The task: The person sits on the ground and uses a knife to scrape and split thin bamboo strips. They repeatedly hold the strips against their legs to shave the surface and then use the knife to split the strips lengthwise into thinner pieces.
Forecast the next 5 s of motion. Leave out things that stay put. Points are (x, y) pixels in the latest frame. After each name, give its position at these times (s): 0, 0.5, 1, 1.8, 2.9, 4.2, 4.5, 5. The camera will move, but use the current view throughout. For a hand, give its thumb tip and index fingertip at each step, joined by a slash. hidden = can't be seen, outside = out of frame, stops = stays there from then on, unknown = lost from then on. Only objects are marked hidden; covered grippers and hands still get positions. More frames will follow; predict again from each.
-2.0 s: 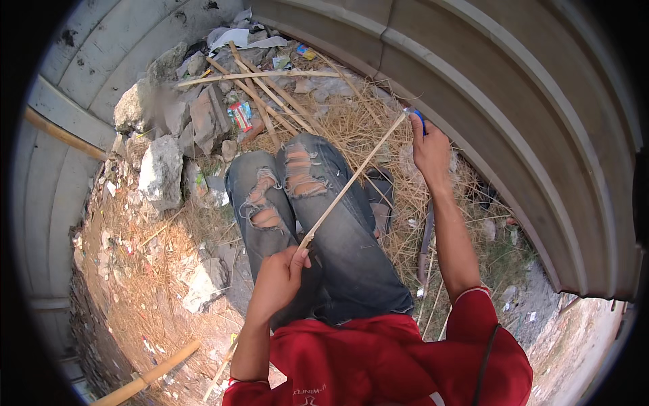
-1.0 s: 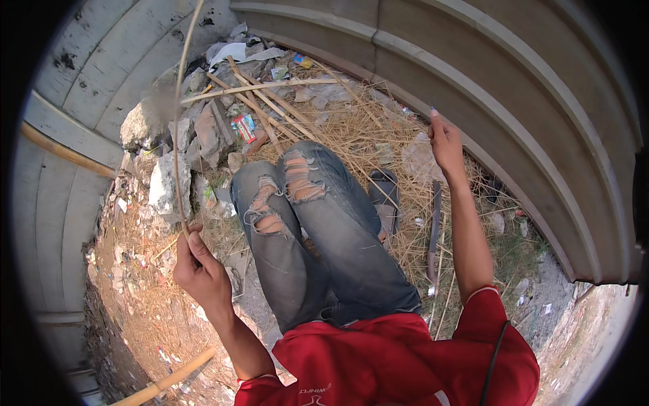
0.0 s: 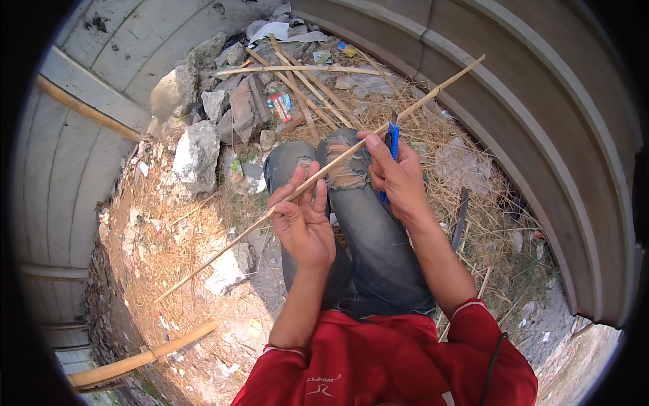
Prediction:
long thin bamboo strip: (322, 173) (361, 131) (350, 115) (360, 114) (378, 109) (387, 137) (395, 143) (338, 170)
blue utility knife: (392, 147) (390, 119) (366, 162) (397, 161) (365, 202) (462, 96) (450, 97) (456, 120)
left hand: (279, 207)/(287, 181) (309, 261)/(298, 242) (322, 226)/(322, 208) (331, 223)/(331, 211) (336, 225)/(336, 215) (311, 256)/(315, 245) (312, 261)/(313, 252) (294, 233)/(272, 223)
right hand: (371, 139)/(364, 140) (367, 110)/(357, 122) (347, 170)/(357, 173) (380, 167)/(395, 171) (352, 211)/(371, 204) (453, 76)/(439, 83) (434, 80)/(423, 83) (455, 94)/(441, 92)

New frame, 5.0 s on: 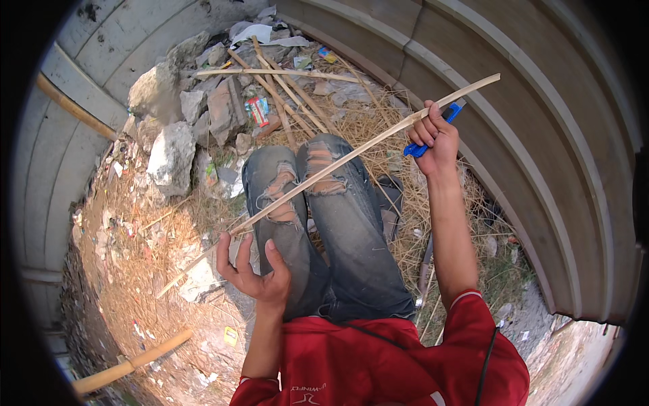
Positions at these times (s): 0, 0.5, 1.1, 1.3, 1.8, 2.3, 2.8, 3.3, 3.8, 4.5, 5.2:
long thin bamboo strip: (319, 176) (258, 195) (198, 110) (232, 99) (254, 114) (286, 105) (276, 105) (297, 113) (274, 111) (273, 109) (260, 110)
blue utility knife: (434, 129) (409, 174) (454, 228) (454, 228) hidden hidden hidden hidden hidden hidden hidden
machete with a dark blade: (427, 254) (427, 254) (427, 254) (433, 234) (443, 251) (504, 130) (379, 147) (329, 206) (371, 156) (319, 167) (323, 203)
left hand: (273, 239)/(251, 229) (263, 191)/(254, 180) (211, 105)/(210, 104) (253, 117)/(249, 115) (273, 135)/(269, 134) (292, 125)/(288, 123) (286, 125)/(284, 124) (292, 134)/(291, 129) (284, 130)/(282, 128) (282, 128)/(279, 128) (273, 132)/(272, 132)
right hand: (436, 103)/(423, 101) (404, 150)/(389, 154) (432, 264)/(446, 260) (418, 273)/(424, 273) (461, 246)/(461, 259) (476, 199)/(465, 197) (364, 213)/(365, 210) (353, 237)/(354, 248) (359, 236)/(360, 234) (334, 250)/(343, 242) (332, 244)/(337, 244)

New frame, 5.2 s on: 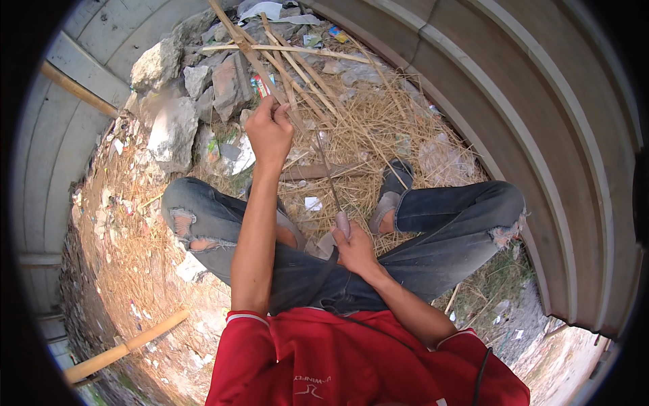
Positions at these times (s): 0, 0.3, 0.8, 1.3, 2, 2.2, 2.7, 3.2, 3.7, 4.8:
long thin bamboo strip: (268, 83) (247, 88) (201, 106) (187, 111) (167, 117) (184, 102) (257, 92) (256, 96) (268, 95) (255, 95)
machete with a dark blade: (331, 183) (319, 175) (338, 195) (340, 165) (371, 151) (367, 158) (340, 143) (356, 158) (349, 145) (351, 210)
left hand: (281, 107)/(280, 107) (268, 108)/(267, 107) (210, 107)/(202, 100) (118, 111)/(104, 114) (140, 117)/(125, 115) (199, 99)/(198, 92) (280, 116)/(286, 117) (279, 113)/(282, 115) (283, 107)/(283, 107) (271, 106)/(276, 104)
right hand: (337, 227)/(341, 227) (337, 237)/(344, 232) (350, 216)/(348, 226) (348, 214)/(356, 216) (368, 187)/(370, 197) (364, 196)/(363, 203) (351, 213)/(355, 215) (367, 213)/(368, 219) (358, 225)/(356, 223) (356, 234)/(358, 239)

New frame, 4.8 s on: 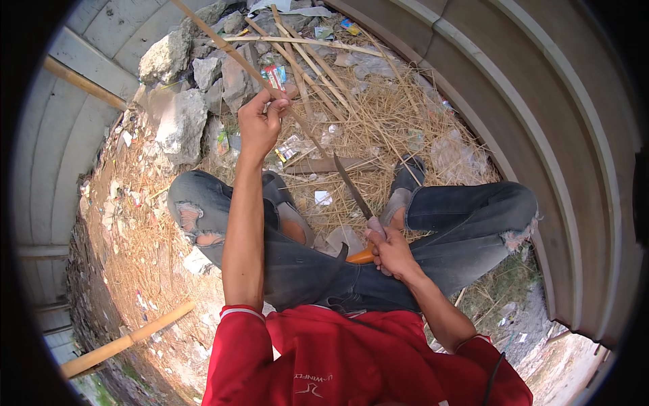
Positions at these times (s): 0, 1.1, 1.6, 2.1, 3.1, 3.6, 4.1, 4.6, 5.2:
long thin bamboo strip: (266, 85) (236, 111) (349, 186) (409, 182) (251, 108) (246, 149) (306, 89) (317, 115) (324, 128)
blue utility knife: hidden (472, 216) (487, 223) (487, 223) (487, 223) (491, 170) (489, 119) (361, 72) (369, 65)
machete with a dark blade: (362, 206) (483, 222) (483, 222) (483, 222) (483, 222) (483, 222) (483, 222) hidden hidden
left hand: (282, 97)/(287, 95) (165, 154)/(168, 145) (283, 218)/(287, 209) (384, 217)/(381, 197) (260, 126)/(274, 123) (242, 153)/(254, 146) (319, 39)/(333, 45) (328, 85)/(339, 85) (333, 96)/(345, 98)
right hand: (365, 231)/(368, 236) (469, 220)/(477, 214) (446, 127)/(436, 118) (430, 155)/(414, 146) (460, 219)/(468, 209) (467, 213)/(471, 208) (494, 114)/(492, 115) (352, 83)/(367, 81) (361, 78)/(371, 78)

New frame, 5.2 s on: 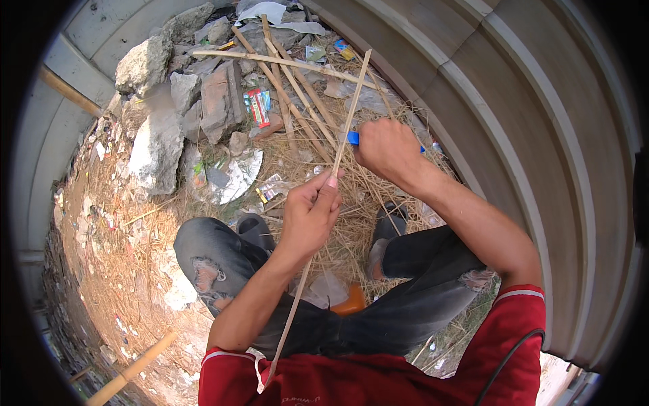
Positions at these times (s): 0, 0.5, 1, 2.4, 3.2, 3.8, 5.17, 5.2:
long thin bamboo strip: (322, 213) (322, 216) (342, 224) (302, 186) (311, 190) (324, 207) (317, 204) (317, 203)
blue utility knife: (380, 143) (378, 149) (430, 90) (347, 146) (362, 160) (387, 119) (365, 178) (364, 174)
left hand: (336, 179)/(346, 175) (332, 186)/(341, 181) (353, 213)/(362, 207) (307, 170)/(318, 174) (317, 185)/(323, 171) (331, 196)/(339, 195) (321, 185)/(336, 184) (321, 184)/(336, 183)
right hand: (364, 145)/(375, 145) (362, 150)/(372, 147) (424, 94)/(427, 96) (337, 145)/(341, 145) (346, 157)/(357, 159) (364, 121)/(375, 126) (350, 183)/(358, 181) (350, 180)/(357, 178)

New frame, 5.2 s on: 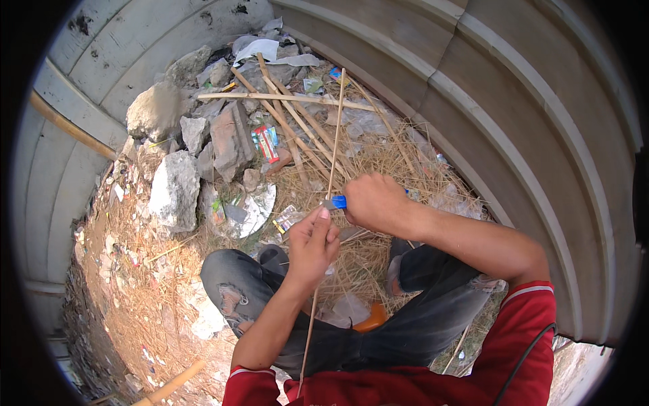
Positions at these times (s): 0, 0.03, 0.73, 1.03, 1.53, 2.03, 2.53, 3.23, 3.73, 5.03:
long thin bamboo strip: (323, 228) (323, 227) (326, 237) (361, 267) (334, 231) (333, 233) (332, 232) (328, 226) (354, 246) (338, 236)
blue utility knife: (365, 199) (364, 196) (367, 200) (444, 112) (392, 158) (382, 144) (450, 115) (371, 166) (454, 113) (428, 121)
left hand: (324, 211)/(339, 208) (324, 210)/(338, 207) (333, 223)/(345, 217) (369, 254)/(378, 243) (338, 221)/(346, 209) (338, 222)/(347, 212) (338, 233)/(338, 216) (335, 218)/(344, 215) (360, 247)/(367, 235) (343, 234)/(347, 228)
right hand: (352, 206)/(360, 203) (352, 203)/(359, 200) (361, 187)/(368, 186) (433, 116)/(437, 118) (379, 159)/(388, 160) (375, 146)/(379, 145) (441, 114)/(447, 119) (363, 165)/(367, 166) (445, 113)/(451, 117) (419, 122)/(424, 128)

